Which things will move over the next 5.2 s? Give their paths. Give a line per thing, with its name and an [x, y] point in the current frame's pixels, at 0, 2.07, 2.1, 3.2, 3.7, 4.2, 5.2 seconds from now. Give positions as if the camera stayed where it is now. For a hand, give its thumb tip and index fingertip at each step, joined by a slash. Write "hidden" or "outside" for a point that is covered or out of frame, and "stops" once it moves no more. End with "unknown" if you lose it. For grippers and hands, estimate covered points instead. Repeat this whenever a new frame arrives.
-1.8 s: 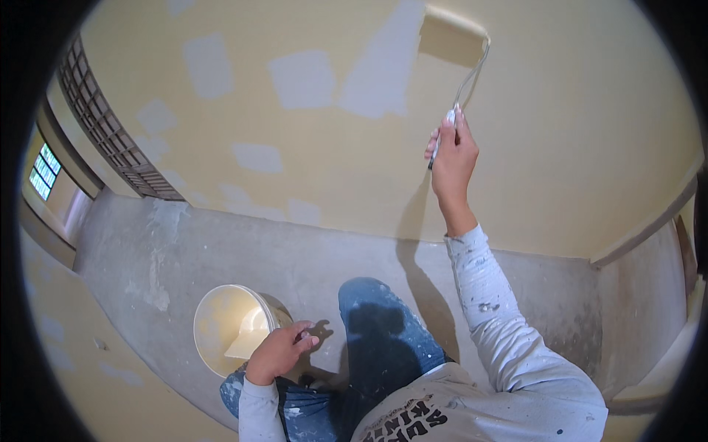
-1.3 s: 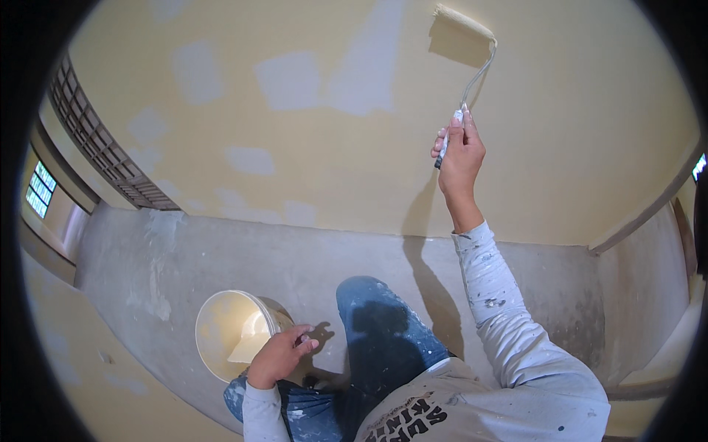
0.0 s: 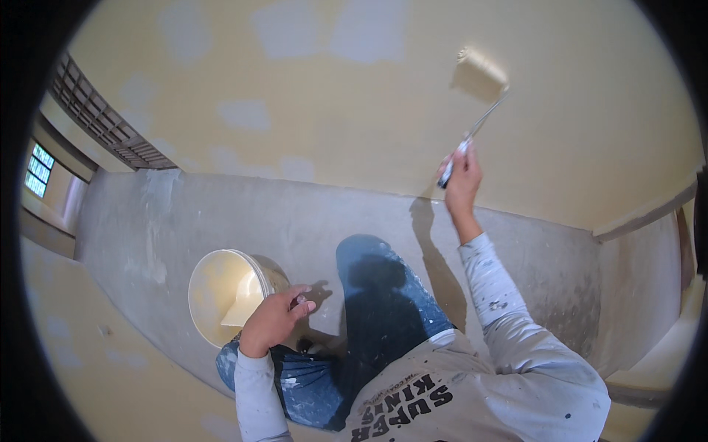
small paint roller with wire frame: [485, 69] [253, 282] [251, 282] [245, 294] [238, 291] [264, 276] [379, 3]
left hand: [313, 306]/[306, 292] [288, 384]/[280, 374] [278, 400]/[265, 388] [331, 437]/[319, 436] [341, 432]/[327, 434] [335, 432]/[318, 433] [210, 436]/[220, 436]
right hand: [456, 150]/[461, 136] [262, 302]/[263, 304] [262, 304]/[262, 306] [265, 316]/[265, 318] [255, 318]/[257, 319] [285, 325]/[286, 325] [449, 95]/[434, 107]

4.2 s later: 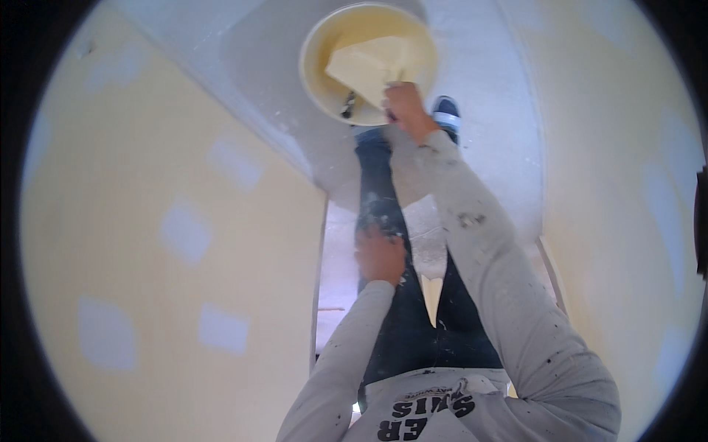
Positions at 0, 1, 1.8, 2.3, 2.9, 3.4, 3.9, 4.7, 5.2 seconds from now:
small paint roller with wire frame: [391, 53] [642, 237] [660, 210] [669, 233] [657, 214] [676, 267] [642, 208] [638, 196] [668, 266]
left hand: [393, 240]/[371, 230] [267, 220]/[270, 214] [270, 244]/[271, 232] [266, 243]/[264, 232] [262, 238]/[261, 227] [277, 231]/[276, 218] [274, 238]/[272, 223] [269, 245]/[267, 232] [286, 234]/[284, 219]
right hand: [379, 111]/[380, 111] [590, 279]/[590, 266] [624, 236]/[623, 231] [632, 261]/[632, 254] [623, 245]/[623, 238] [637, 298]/[639, 288] [616, 234]/[614, 233] [610, 224]/[610, 221] [628, 301]/[630, 291]

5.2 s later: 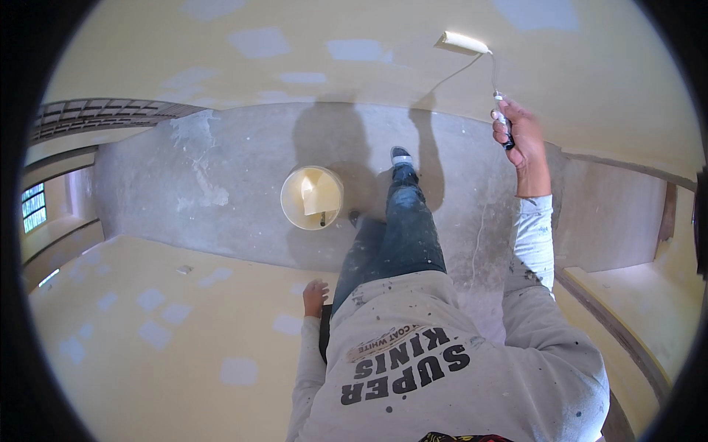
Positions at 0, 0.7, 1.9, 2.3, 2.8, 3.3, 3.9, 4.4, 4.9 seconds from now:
small paint roller with wire frame: [466, 43] [452, 46] [420, 70] [412, 69] [403, 66] [395, 68] [395, 70] [410, 53] [419, 61]
left hand: [322, 283]/[322, 279] [324, 288]/[324, 285] [327, 291]/[327, 287] [332, 298]/[332, 295] [333, 296]/[334, 293] [332, 302]/[333, 299] [326, 297]/[327, 294] [328, 292]/[328, 287] [325, 293]/[326, 289]
right hand: [499, 103]/[493, 98] [482, 100]/[477, 97] [440, 103]/[438, 100] [430, 99]/[428, 98] [420, 96]/[417, 95] [413, 94]/[410, 93] [411, 96]/[409, 95] [439, 94]/[435, 91] [440, 97]/[437, 97]

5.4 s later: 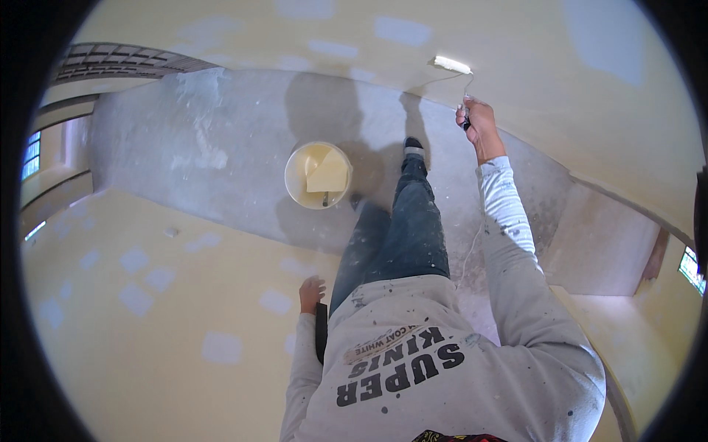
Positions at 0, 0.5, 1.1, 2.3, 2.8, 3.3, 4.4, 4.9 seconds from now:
small paint roller with wire frame: [452, 65] [479, 37] [473, 54] [489, 38] [482, 53] [464, 72] [416, 36] [412, 51]
left hand: [317, 277]/[318, 275] [314, 266]/[314, 263] [313, 265]/[314, 262] [316, 260]/[316, 257] [318, 268]/[318, 264] [317, 274]/[317, 271] [322, 278]/[323, 276] [321, 281]/[322, 277]
right hand: [466, 98]/[464, 98] [501, 99]/[496, 93] [490, 102]/[487, 99] [515, 101]/[508, 94] [500, 106]/[495, 101] [477, 109]/[473, 108] [430, 81]/[427, 82] [422, 82]/[420, 82]

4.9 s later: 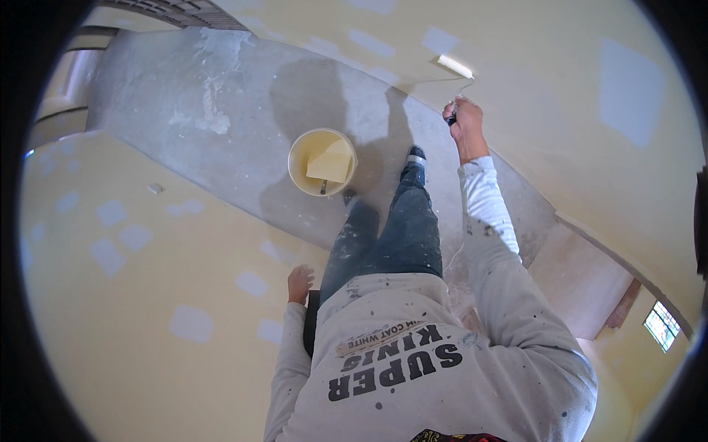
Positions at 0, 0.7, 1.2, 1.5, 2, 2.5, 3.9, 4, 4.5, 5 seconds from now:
small paint roller with wire frame: [456, 66] [451, 53] [449, 48] [445, 63] [445, 50] [444, 58] [455, 39] [454, 35] [451, 35] [443, 49]
left hand: [307, 268]/[308, 264] [309, 269]/[311, 267] [310, 273]/[311, 269] [312, 276]/[313, 273] [315, 277]/[316, 273] [315, 286]/[317, 284] [310, 278]/[311, 275] [309, 279]/[309, 276] [306, 274]/[307, 270] [304, 264]/[304, 261]
right hand: [456, 96]/[455, 96] [453, 90]/[452, 89] [449, 87]/[447, 87] [445, 85]/[444, 87] [449, 80]/[446, 80] [442, 81]/[441, 82] [452, 79]/[446, 80] [450, 79]/[444, 81] [450, 80]/[446, 81] [446, 84]/[442, 84]

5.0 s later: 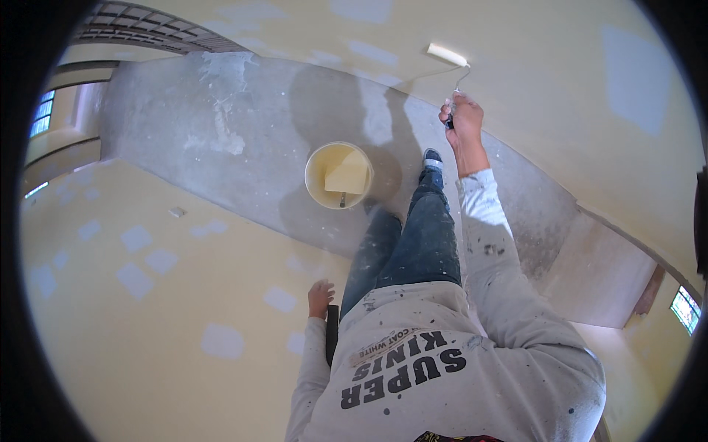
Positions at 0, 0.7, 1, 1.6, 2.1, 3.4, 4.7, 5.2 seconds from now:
small paint roller with wire frame: [448, 55] [449, 56] [453, 50] [450, 57] [446, 65] [452, 44] [348, 172] [355, 166]
left hand: [328, 282]/[328, 279] [323, 274]/[323, 270] [320, 269]/[321, 265] [320, 271]/[321, 267] [332, 286]/[332, 282] [340, 291]/[341, 287] [421, 266]/[406, 278] [425, 276]/[405, 285]
right hand: [455, 93]/[451, 93] [461, 96]/[457, 94] [468, 95]/[462, 93] [459, 95]/[456, 95] [449, 92]/[447, 91] [462, 83]/[458, 85] [362, 199]/[361, 200] [364, 181]/[364, 182]

